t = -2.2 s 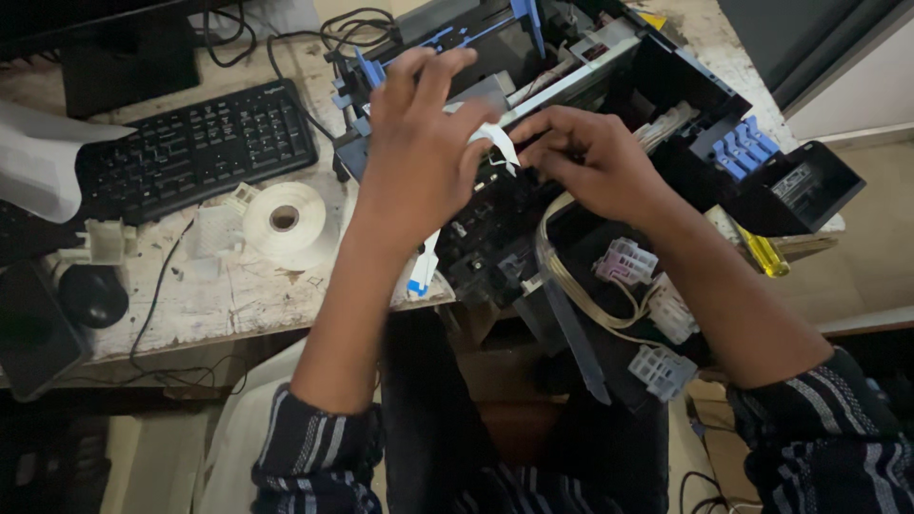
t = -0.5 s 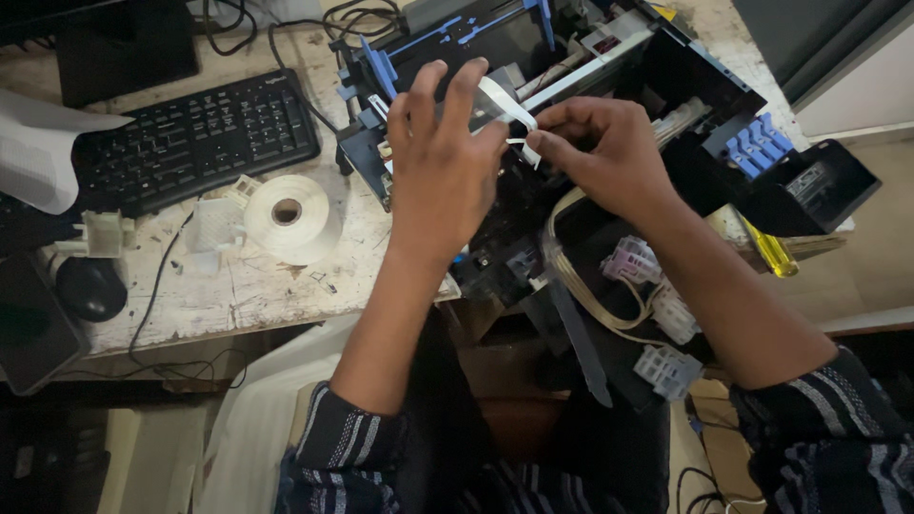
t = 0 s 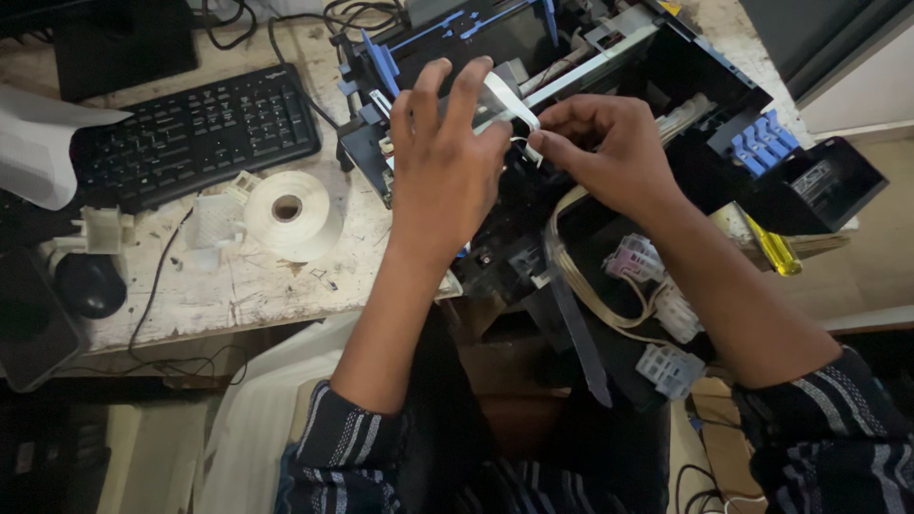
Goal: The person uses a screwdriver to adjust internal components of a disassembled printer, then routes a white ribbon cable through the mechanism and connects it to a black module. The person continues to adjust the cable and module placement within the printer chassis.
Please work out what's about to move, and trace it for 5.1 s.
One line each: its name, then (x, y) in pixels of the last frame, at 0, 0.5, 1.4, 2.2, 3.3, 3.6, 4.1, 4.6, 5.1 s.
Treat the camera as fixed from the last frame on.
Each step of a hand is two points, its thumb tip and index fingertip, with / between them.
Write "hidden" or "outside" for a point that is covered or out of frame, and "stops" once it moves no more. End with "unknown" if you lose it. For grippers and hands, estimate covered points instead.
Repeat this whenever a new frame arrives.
white ribbon cable: (510, 101) (512, 99) (518, 136) (519, 149) stops
left hand: (498, 143)/(496, 138) (491, 143)/(496, 134) (489, 137)/(513, 113) (492, 148)/(490, 149) (494, 157)/(484, 156) (498, 149)/(486, 148) (506, 150)/(492, 144) (496, 159)/(490, 151) (493, 152)/(489, 142)
right hand: (537, 139)/(539, 131) (538, 141)/(543, 132) (543, 153)/(534, 140) (540, 159)/(538, 139) (537, 167)/(532, 149) (539, 167)/(534, 147) (526, 173)/(530, 153) (529, 171)/(532, 157) (523, 177)/(535, 149)

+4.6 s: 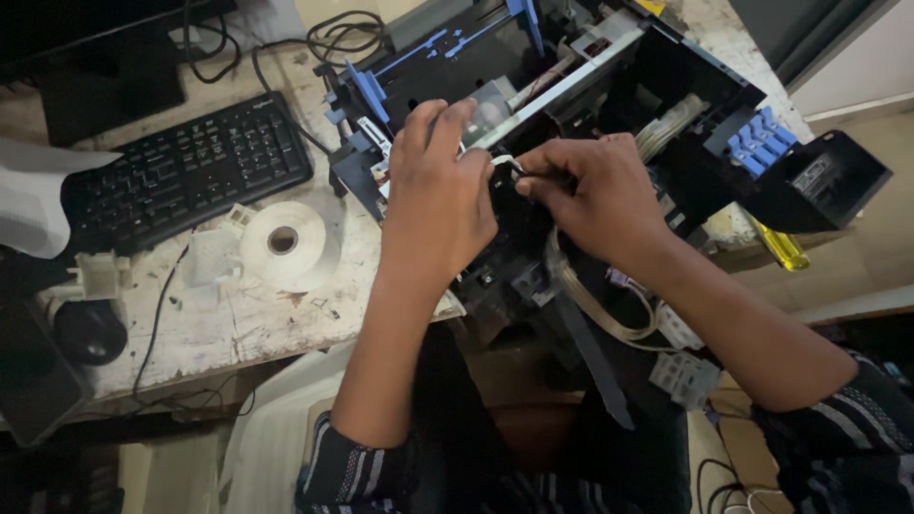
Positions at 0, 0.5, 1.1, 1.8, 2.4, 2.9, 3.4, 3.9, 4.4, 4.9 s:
white ribbon cable: (504, 160) (502, 162) (497, 162) (463, 195) (445, 243) (446, 219) (431, 259) (434, 262) (427, 271) (429, 253)
left hand: (486, 177)/(479, 170) (481, 171)/(477, 161) (480, 175)/(473, 166) (415, 254)/(405, 251) (348, 293)/(355, 235) (423, 297)/(430, 282) (488, 164)/(496, 158) (491, 172)/(489, 165) (478, 164)/(476, 166) (475, 157)/(472, 155)
right hand: (520, 186)/(523, 172) (514, 194)/(525, 164) (513, 184)/(520, 178) (511, 183)/(522, 179) (504, 181)/(516, 174) (504, 180)/(511, 162) (507, 189)/(514, 169) (515, 189)/(524, 169) (515, 195)/(524, 168) (581, 55)/(582, 30)

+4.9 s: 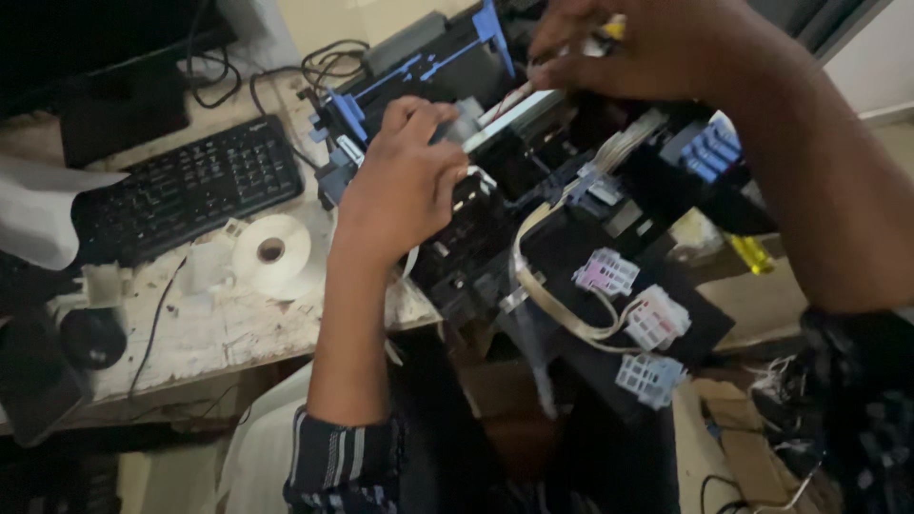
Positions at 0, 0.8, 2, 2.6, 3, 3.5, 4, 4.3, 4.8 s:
white ribbon cable: (411, 260) (405, 251) (476, 155) (440, 208) (419, 239) (434, 227) stops
black print head module: (597, 191) (588, 185) (556, 116) (546, 113) (555, 122) (544, 134) (537, 135) (538, 133) (540, 126)
left hand: (455, 172)/(452, 171) (453, 174)/(455, 164) (457, 171)/(459, 129) (481, 176)/(486, 140) (483, 171)/(485, 162) (489, 165)/(489, 157) (503, 161)/(490, 152) stops
right hand: (547, 81)/(548, 60) (602, 210)/(558, 170) (570, 162)/(527, 101) (564, 156)/(518, 93) (569, 169)/(516, 108) (554, 185)/(518, 120) (545, 188)/(519, 123) stops

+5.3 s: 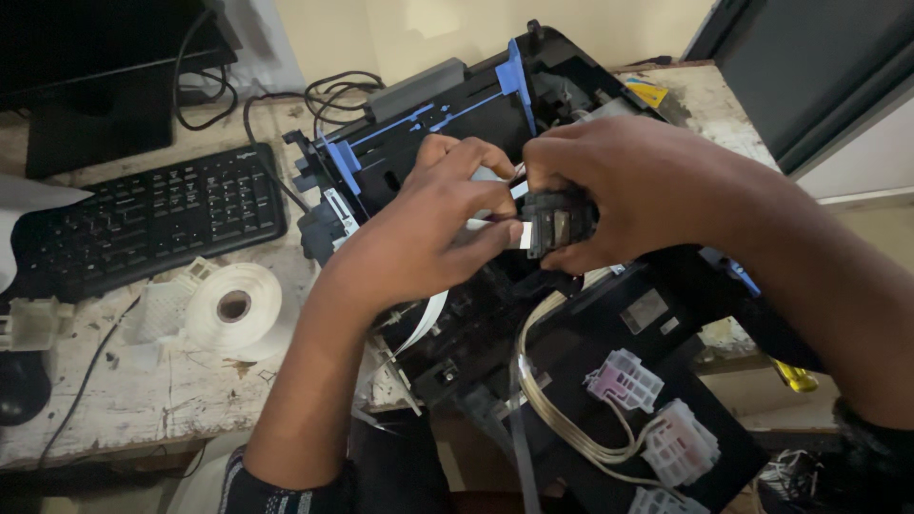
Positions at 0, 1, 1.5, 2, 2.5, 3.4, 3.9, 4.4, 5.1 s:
black print head module: (558, 223) (608, 240) (594, 281) (619, 244) (602, 252) (578, 213) stops
left hand: (511, 237)/(504, 227) (504, 224)/(508, 216) (507, 223)/(511, 216) (514, 222)/(512, 215) (506, 226)/(514, 213) (517, 224)/(530, 200) (507, 213)/(540, 175) (504, 221)/(533, 216) (502, 220)/(527, 194)
right hand: (553, 268)/(545, 191) (626, 293)/(533, 199) (620, 326)/(526, 257) (641, 291)/(537, 201) (622, 300)/(523, 216) (586, 259)/(557, 176) (586, 264)/(553, 173) stops

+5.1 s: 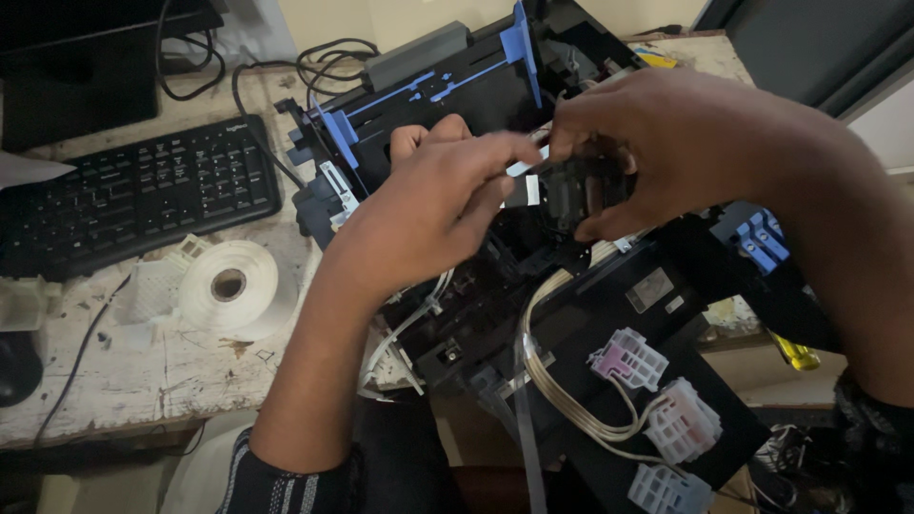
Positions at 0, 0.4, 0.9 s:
white ribbon cable: (441, 286) (433, 287) (409, 298)
left hand: (504, 193)/(531, 166) (526, 185)/(515, 184) (534, 196)/(519, 179)

